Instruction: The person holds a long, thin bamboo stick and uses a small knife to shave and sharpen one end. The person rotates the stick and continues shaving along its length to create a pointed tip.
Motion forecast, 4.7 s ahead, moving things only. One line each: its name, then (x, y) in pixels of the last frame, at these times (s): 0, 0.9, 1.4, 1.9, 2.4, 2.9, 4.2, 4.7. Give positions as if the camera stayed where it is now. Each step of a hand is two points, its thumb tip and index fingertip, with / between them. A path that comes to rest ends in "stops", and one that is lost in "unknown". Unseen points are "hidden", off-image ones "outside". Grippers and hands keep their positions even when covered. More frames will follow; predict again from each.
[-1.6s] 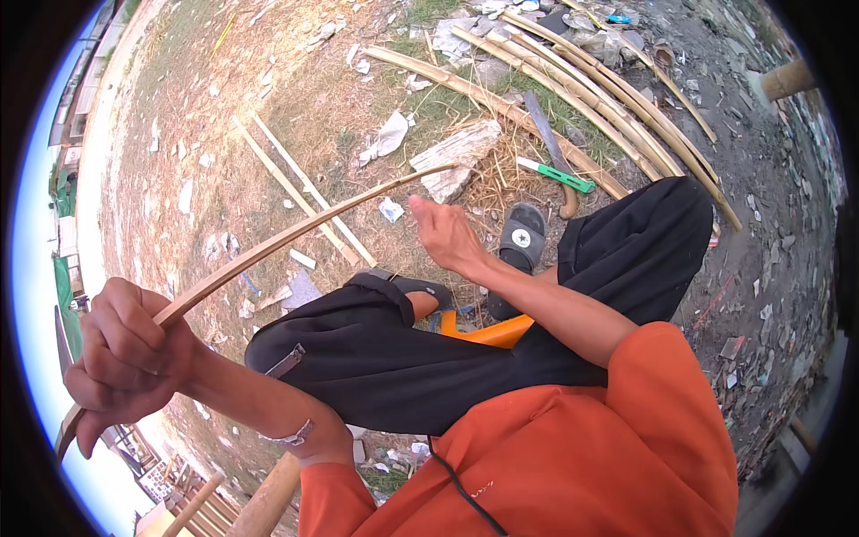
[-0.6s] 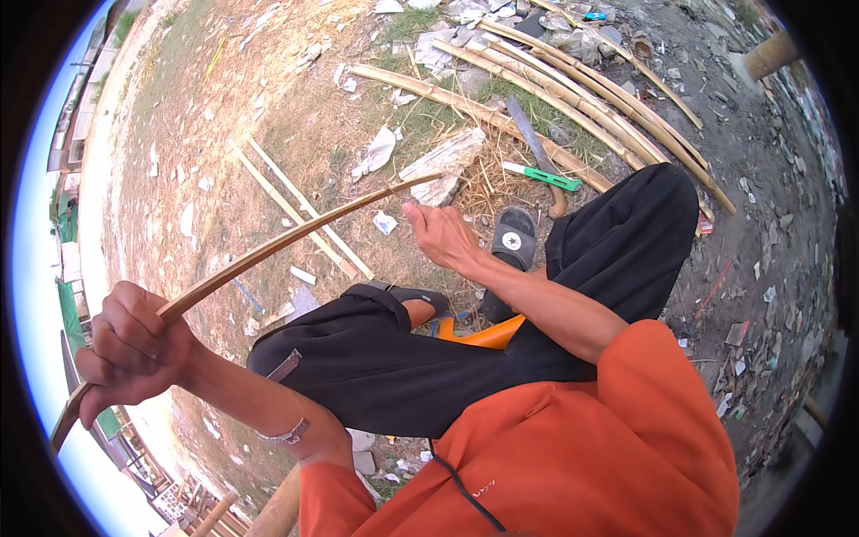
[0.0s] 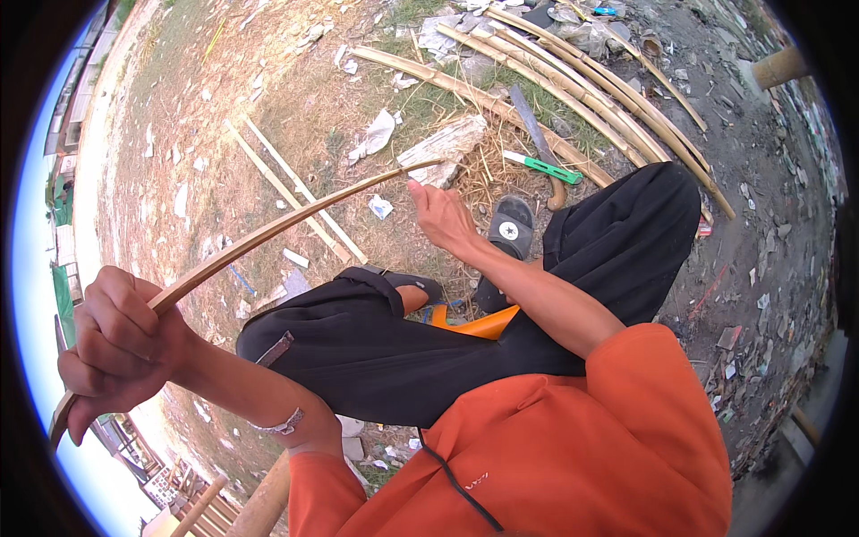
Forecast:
long thin bamboo stick: (266, 234) (261, 243) (256, 265) (276, 252) (248, 247) (246, 244) (262, 241) (254, 249)
small blue-handled knife: (408, 177) (390, 186) (414, 184) (455, 176) (391, 178) (394, 184) (430, 172) (440, 170)
right hand: (414, 185)/(424, 204) (395, 190)/(413, 214) (417, 183)/(431, 208) (455, 174)/(469, 188) (395, 184)/(414, 219) (401, 188)/(422, 216) (435, 173)/(448, 197) (443, 173)/(458, 193)

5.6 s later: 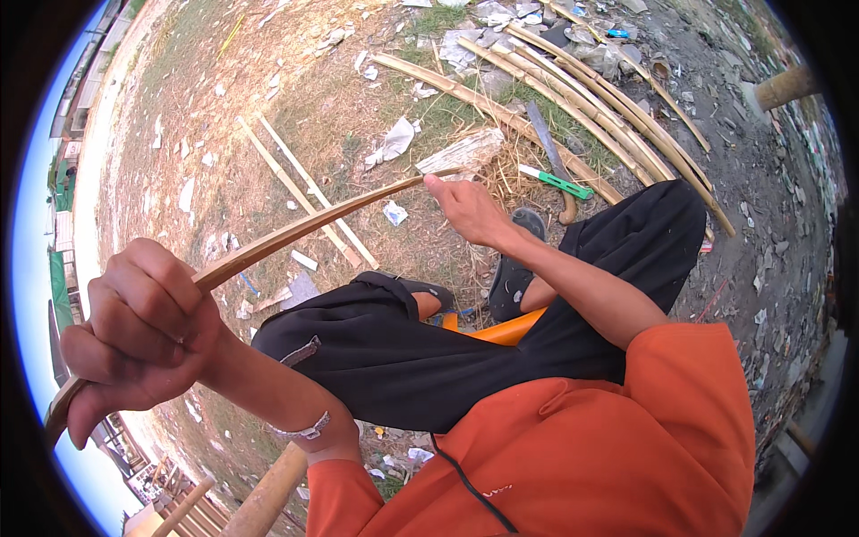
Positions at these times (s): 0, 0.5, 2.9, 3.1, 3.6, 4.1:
long thin bamboo stick: (289, 235) (301, 233) (268, 228) (276, 235) (273, 235) (283, 237)
small blue-handled knife: (424, 176) (440, 192) (427, 167) (418, 187) (409, 185) (430, 187)
left hand: (86, 442)/(126, 371) (97, 466)/(135, 391) (79, 255)/(119, 290) (76, 276)/(119, 314) (67, 277)/(112, 311) (78, 273)/(119, 326)
right hand: (429, 180)/(452, 217) (444, 191)/(459, 221) (433, 174)/(450, 210) (423, 192)/(437, 221) (417, 188)/(436, 215) (438, 185)/(453, 210)

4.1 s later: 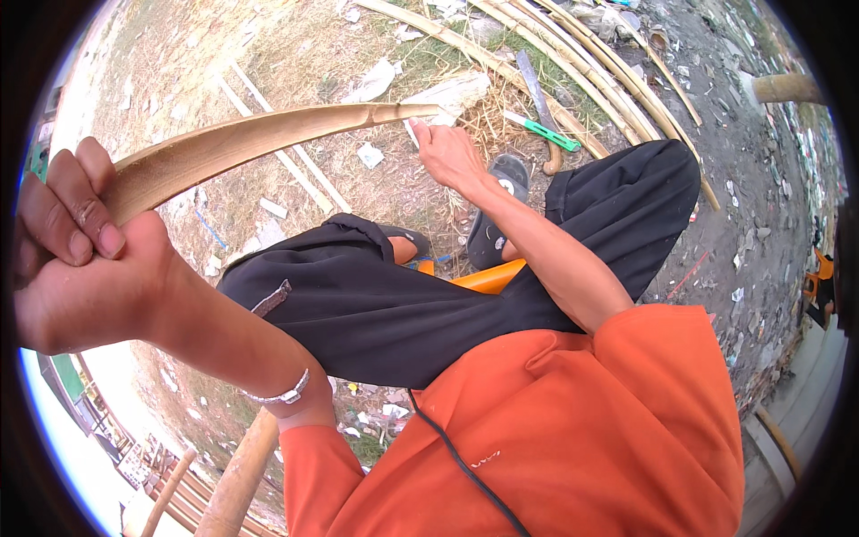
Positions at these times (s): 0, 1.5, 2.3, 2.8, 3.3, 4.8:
long thin bamboo stick: (244, 138) (250, 137) (264, 141) (251, 131) (265, 122) (275, 150)
small blue-handled knife: (411, 122) (419, 113) (427, 114) (431, 115) (450, 119) (423, 127)
right hand: (419, 120)/(434, 148) (424, 115)/(435, 145) (429, 120)/(439, 152) (435, 118)/(442, 148) (453, 113)/(462, 139) (430, 123)/(439, 157)

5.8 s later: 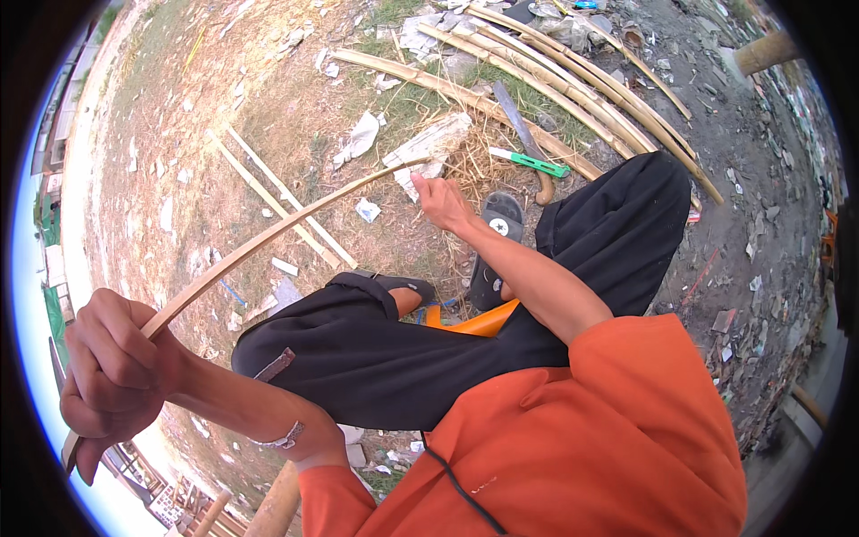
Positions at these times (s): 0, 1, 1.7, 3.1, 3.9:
small blue-handled knife: (412, 175) (438, 174) (388, 181) (406, 174) (385, 168)
left hand: (100, 483)/(123, 430) (100, 483)/(124, 423) (79, 444)/(102, 387) unknown
right hand: (419, 178)/(430, 202) (444, 175)/(457, 191) (389, 185)/(414, 220) (410, 178)/(423, 202) (392, 175)/(407, 206)

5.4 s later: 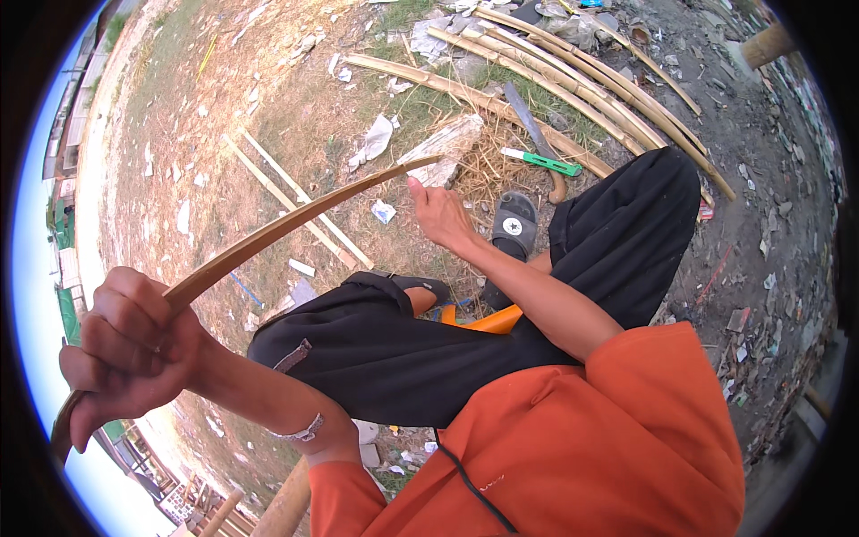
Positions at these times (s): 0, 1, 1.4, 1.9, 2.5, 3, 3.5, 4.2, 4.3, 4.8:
long thin bamboo stick: (271, 232) (269, 240) (280, 238) (266, 236) (257, 233) (235, 260) (252, 241) (223, 271) (227, 275) (251, 235)
small blue-handled knife: (408, 176) (429, 175) (436, 174) (449, 167) (412, 171) (453, 172) (416, 161) (433, 158) (436, 160) (445, 161)
left hand: (87, 449)/(120, 385) (92, 453)/(124, 395) (106, 469)/(133, 408) (87, 445)/(122, 388) (65, 403)/(104, 340) (77, 419)/(113, 361) unknown
right hand: (414, 182)/(427, 212) (428, 175)/(439, 202) (440, 174)/(452, 198) (449, 166)/(460, 183) (416, 171)/(430, 191) (455, 170)/(465, 184) (421, 165)/(431, 186) (435, 160)/(449, 175) (439, 161)/(453, 175) (442, 167)/(456, 183)

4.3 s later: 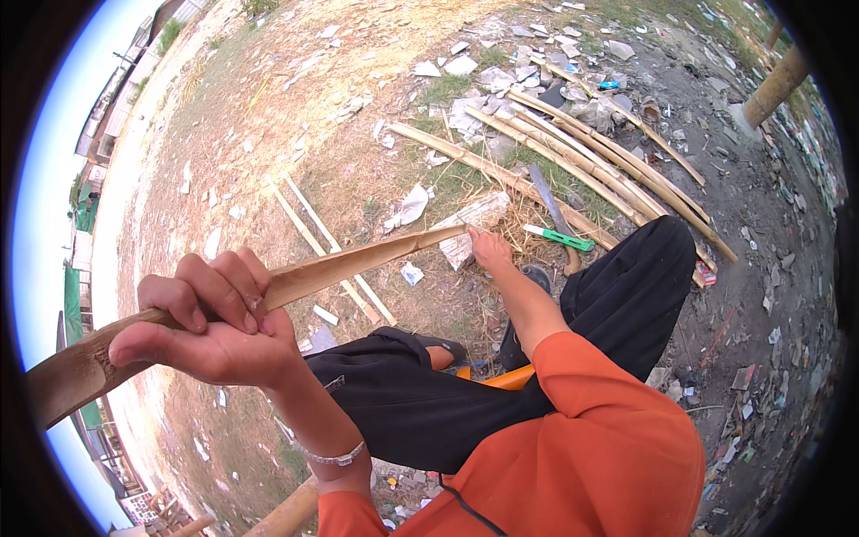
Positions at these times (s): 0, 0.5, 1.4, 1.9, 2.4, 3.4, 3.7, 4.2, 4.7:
long thin bamboo stick: (329, 270) (340, 250) (357, 260) (346, 251) (332, 258) (354, 265) (351, 266) (357, 267) (346, 268)
small blue-handled knife: (468, 228) (476, 230) (484, 256) (450, 235) (450, 235) (474, 244) (466, 242) (479, 242) (493, 243)
left hand: (114, 352)/(191, 311) (104, 353)/(173, 312) (106, 377)/(186, 332) (102, 298)/(183, 306) (105, 360)/(169, 333) (160, 431)/(208, 381) (146, 435)/(208, 374) (166, 429)/(218, 380) (158, 421)/(207, 378)
right hand: (471, 229)/(482, 243) (474, 235)/(485, 251) (482, 245)/(489, 265) (463, 240)/(468, 265) (458, 244)/(466, 250) (475, 255)/(483, 256) (472, 245)/(479, 247) (482, 251)/(488, 250) (493, 251)/(501, 251)

